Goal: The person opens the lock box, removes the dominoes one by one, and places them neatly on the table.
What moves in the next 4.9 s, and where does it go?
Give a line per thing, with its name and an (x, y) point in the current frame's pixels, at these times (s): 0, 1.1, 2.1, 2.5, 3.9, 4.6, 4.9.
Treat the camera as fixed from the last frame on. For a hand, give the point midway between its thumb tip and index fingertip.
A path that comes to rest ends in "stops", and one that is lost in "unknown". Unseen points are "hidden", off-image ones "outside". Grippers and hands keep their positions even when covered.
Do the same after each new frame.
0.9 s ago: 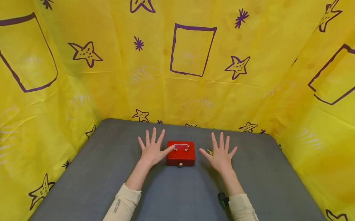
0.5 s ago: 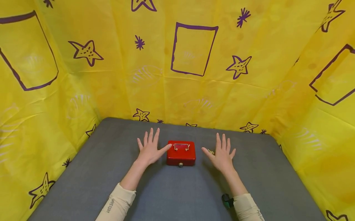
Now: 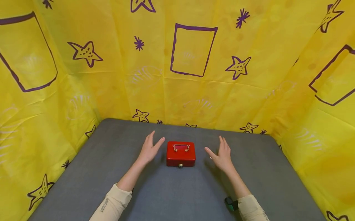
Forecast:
left hand: (156, 135) (160, 145) (166, 151) (167, 153) (168, 155) (169, 153) (168, 151)
right hand: (212, 143) (202, 149) (192, 154) (190, 155) (189, 156) (190, 155) (190, 153)

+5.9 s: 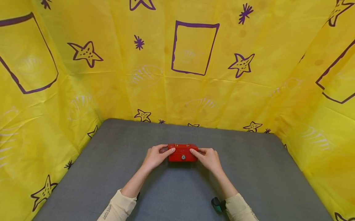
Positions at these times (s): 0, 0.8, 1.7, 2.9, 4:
right hand: (191, 151) (191, 150) (192, 150) (213, 151) (214, 155)

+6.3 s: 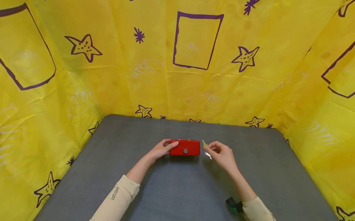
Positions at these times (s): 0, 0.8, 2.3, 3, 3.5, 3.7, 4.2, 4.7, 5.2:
small silver keys on a ring: (207, 149) (192, 154) (186, 151) stops
right hand: (205, 150) (192, 157) (184, 155) (183, 152) (184, 152) (183, 151) (183, 153) stops

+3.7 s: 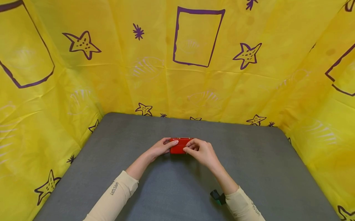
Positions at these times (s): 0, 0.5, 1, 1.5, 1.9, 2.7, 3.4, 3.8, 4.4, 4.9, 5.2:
small silver keys on a ring: (185, 149) (186, 150) (186, 151) (186, 151) (186, 151) (186, 151) (186, 152) (186, 153) (186, 154) (186, 157) (185, 160)
right hand: (184, 150) (183, 152) (183, 154) (183, 154) (183, 154) (183, 155) (188, 152) (197, 141) (195, 145) (196, 147) (195, 149)

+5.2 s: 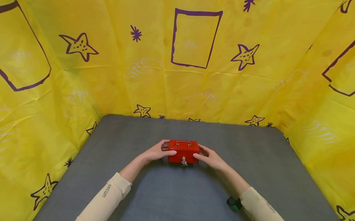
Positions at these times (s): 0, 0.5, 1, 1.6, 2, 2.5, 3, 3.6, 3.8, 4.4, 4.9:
red metal lock box: (184, 152) (183, 155) (183, 157) stops
small silver keys on a ring: (184, 161) (184, 169) (183, 173) stops
left hand: (170, 147) (170, 152) (170, 156) (170, 158) stops
right hand: (194, 151) (194, 156) (193, 158) (193, 160) (190, 159) (188, 159) stops

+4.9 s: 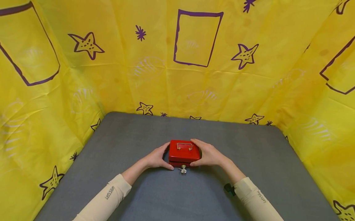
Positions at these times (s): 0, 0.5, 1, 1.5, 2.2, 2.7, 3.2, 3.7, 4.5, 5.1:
right hand: (189, 153) (190, 148) (190, 143) (191, 138) (192, 131) (193, 131) (194, 133) (199, 135) (194, 143) (183, 151)

